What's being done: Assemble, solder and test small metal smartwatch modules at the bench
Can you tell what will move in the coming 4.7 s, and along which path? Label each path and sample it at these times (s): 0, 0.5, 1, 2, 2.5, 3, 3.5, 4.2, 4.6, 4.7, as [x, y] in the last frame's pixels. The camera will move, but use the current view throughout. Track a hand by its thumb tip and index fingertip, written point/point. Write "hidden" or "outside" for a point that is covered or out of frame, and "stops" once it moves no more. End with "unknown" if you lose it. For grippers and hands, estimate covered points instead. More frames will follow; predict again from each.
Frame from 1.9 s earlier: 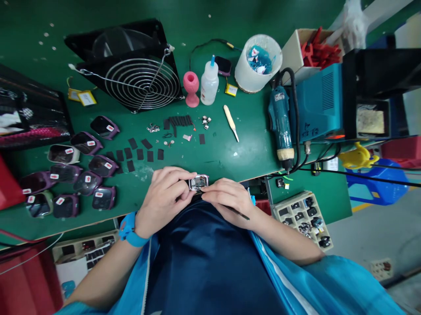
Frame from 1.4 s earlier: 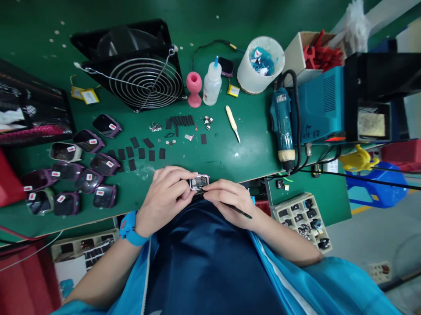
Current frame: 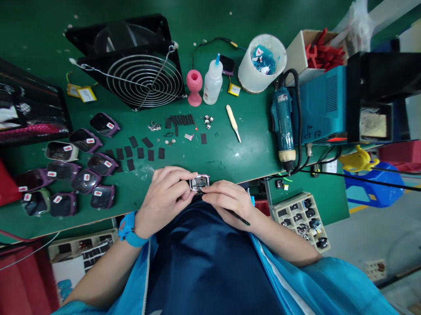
black tweezers: [232, 212] [234, 210] [233, 212] [231, 210] [232, 202] [230, 199] [229, 203] [232, 197] stops

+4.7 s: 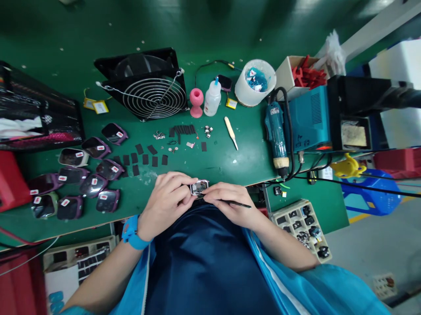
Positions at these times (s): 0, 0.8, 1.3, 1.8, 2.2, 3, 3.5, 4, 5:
black tweezers: [229, 202] [230, 198] [233, 198] [231, 190] [225, 191] [225, 193] [231, 177] [232, 141] [216, 129]
left hand: [194, 192]/[185, 204] [194, 191]/[186, 204] [188, 187]/[193, 187] [190, 189]/[197, 186] [199, 199]/[200, 191] [197, 196]/[200, 192] [197, 196]/[201, 191] [198, 196]/[196, 185] [197, 197]/[196, 185]
right hand: [209, 201]/[200, 203] [205, 199]/[201, 201] [209, 194]/[204, 195] [210, 189]/[204, 191] [208, 191]/[202, 194] [206, 191]/[199, 194] [215, 181]/[214, 181] [215, 136]/[211, 140] [199, 124]/[198, 128]

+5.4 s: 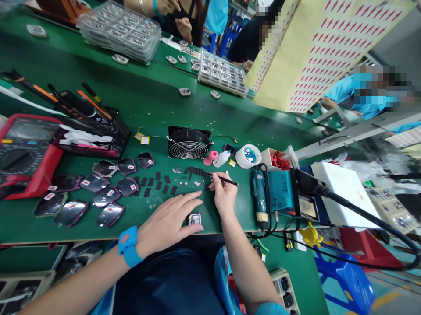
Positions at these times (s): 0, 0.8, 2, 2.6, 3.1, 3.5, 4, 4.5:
black tweezers: [224, 179] [222, 177] [216, 181] [215, 181] [220, 181] [216, 181] stops
left hand: [201, 225]/[203, 203] [208, 208]/[207, 188] [174, 220]/[176, 218] stops
right hand: [215, 173]/[211, 176] [214, 172]/[210, 174] [207, 176]/[204, 176] [207, 176]/[203, 176] [211, 174]/[207, 175] [208, 175]/[204, 176] [206, 178]/[201, 178] [205, 176]/[200, 176]

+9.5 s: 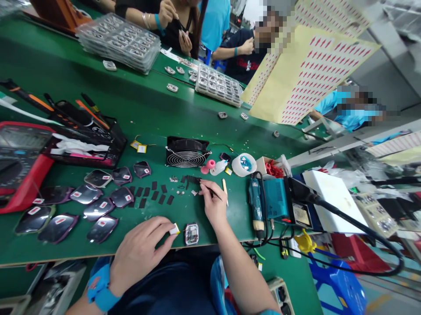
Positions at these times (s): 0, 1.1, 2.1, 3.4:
black tweezers: [211, 191] hidden [219, 250] [218, 253]
small silver and yellow battery: [174, 229] [168, 223] hidden hidden
left hand: [174, 232]/[175, 229] [178, 231]/[178, 232] [186, 240]/[183, 243] [186, 239]/[182, 243]

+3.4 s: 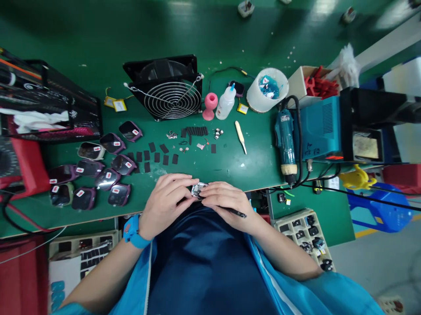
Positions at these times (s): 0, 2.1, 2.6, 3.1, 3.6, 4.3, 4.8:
black tweezers: [230, 209] [239, 174] stops
dark-handled soldering iron: [414, 112] [414, 112] [414, 112] [286, 144] [231, 196] [247, 192] [246, 206]
thin silver solder wire: hidden hidden outside outside [194, 219] [192, 204] [126, 186]
left hand: [196, 195]/[194, 199] [47, 207]/outside [109, 204]/[118, 202] [132, 207]/[138, 205] [180, 220]/[185, 225] [171, 214]/[173, 211] [177, 200]/[179, 205]

